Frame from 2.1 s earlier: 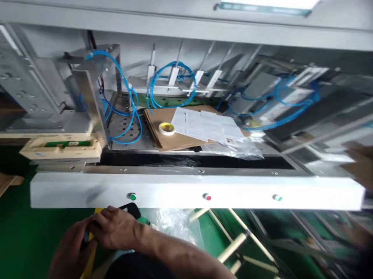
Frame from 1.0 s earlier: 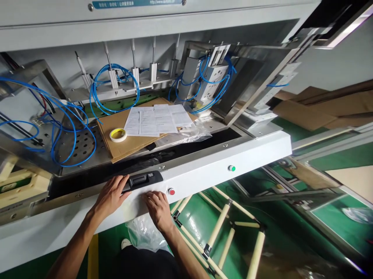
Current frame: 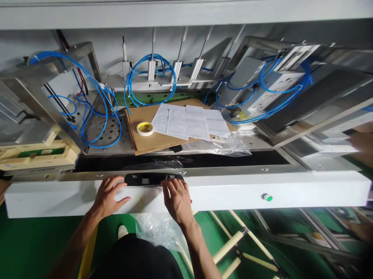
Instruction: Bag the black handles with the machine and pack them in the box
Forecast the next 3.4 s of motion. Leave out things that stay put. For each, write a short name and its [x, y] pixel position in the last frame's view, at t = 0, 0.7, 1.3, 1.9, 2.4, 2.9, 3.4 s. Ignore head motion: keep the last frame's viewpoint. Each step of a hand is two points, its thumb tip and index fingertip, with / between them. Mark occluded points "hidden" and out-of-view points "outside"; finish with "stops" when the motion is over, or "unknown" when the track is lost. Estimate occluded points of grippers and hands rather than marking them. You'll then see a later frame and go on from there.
black plastic handle: [153, 180] [151, 178] [155, 184] [152, 185] [152, 180] [150, 187] [181, 218]
clear plastic sleeve: [157, 166] [157, 166] [157, 166] [155, 178] [154, 178] [147, 186] [172, 214]
left hand: [128, 191]/[126, 185] [128, 179]/[126, 169] [142, 192]/[144, 178] [142, 190]/[143, 182] [139, 177]/[141, 176] [139, 191]/[143, 180] [159, 230]/[162, 212]
right hand: [165, 183]/[160, 183] [160, 178]/[158, 177] [154, 191]/[154, 182] [154, 187]/[146, 183] [149, 178]/[149, 176] [161, 184]/[163, 176] [207, 193]/[200, 191]

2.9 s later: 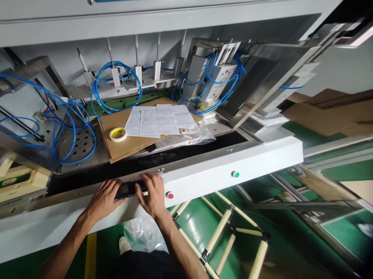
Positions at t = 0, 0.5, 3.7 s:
black plastic handle: [129, 190] [162, 212] hidden
clear plastic sleeve: [131, 189] [163, 211] hidden
left hand: [122, 196]/[123, 184] [143, 230]/[143, 212] unknown
right hand: [138, 185]/[139, 176] [181, 182]/[177, 181] unknown

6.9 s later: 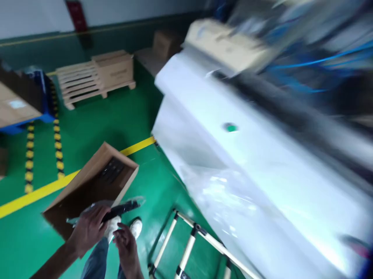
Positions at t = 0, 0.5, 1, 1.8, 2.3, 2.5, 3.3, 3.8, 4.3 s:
black plastic handle: [108, 214] outside [353, 198] outside outside outside outside [343, 236] [315, 240]
clear plastic sleeve: [111, 212] outside outside outside outside outside outside outside outside
left hand: [107, 216]/[112, 211] [190, 269]/[200, 260] [343, 191]/[339, 181] outside/[364, 162] outside/[344, 156] outside/[357, 160] outside/[368, 155] [329, 143]/[311, 147] [329, 142]/[305, 141]
right hand: [117, 233]/[116, 226] outside/[196, 278] outside outside outside outside unknown

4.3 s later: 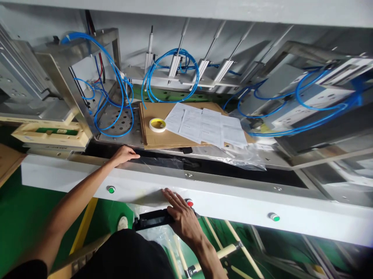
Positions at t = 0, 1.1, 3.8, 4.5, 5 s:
black plastic handle: [162, 219] [162, 223] [50, 121] [54, 123] [50, 129]
left hand: [140, 155]/[137, 157] [142, 177]/[143, 162] [85, 219]/[85, 207] [76, 209]/[77, 200] unknown
right hand: [172, 213]/[168, 218] [178, 221]/[171, 224] [57, 124]/[60, 112] [60, 133]/[62, 123] [60, 204]/[53, 198]

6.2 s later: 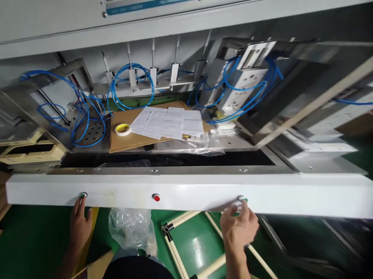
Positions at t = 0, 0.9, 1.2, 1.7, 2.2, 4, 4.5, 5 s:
left hand: [89, 206]/[84, 193] [105, 174]/[104, 164] [98, 173]/[97, 162] [90, 185]/[88, 174] [85, 180]/[83, 174] outside outside outside
right hand: [232, 203]/[240, 197] [141, 185]/[141, 173] [140, 185]/[139, 172] [136, 185]/[139, 171] [137, 185]/[141, 169] unknown

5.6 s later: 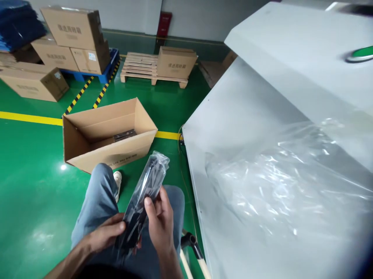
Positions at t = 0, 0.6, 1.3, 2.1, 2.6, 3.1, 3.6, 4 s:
black handle in clear sleeve: [142, 204] [154, 223] [155, 237] [154, 231] [158, 212] [145, 236] [127, 195] [140, 185]
left hand: [122, 223]/[140, 228] [133, 250]/[138, 227] [145, 255]/[147, 226] [138, 240]/[147, 232] [144, 235]/[140, 210] [139, 220]/[151, 252] [117, 185]/[140, 204] [132, 203]/[138, 198]
right hand: [146, 196]/[148, 180] [186, 201]/[181, 197] [183, 204]/[170, 198] [191, 204]/[187, 210] [180, 217]/[180, 199] [163, 207]/[157, 198] [132, 240]/[140, 217] [139, 228]/[144, 209]

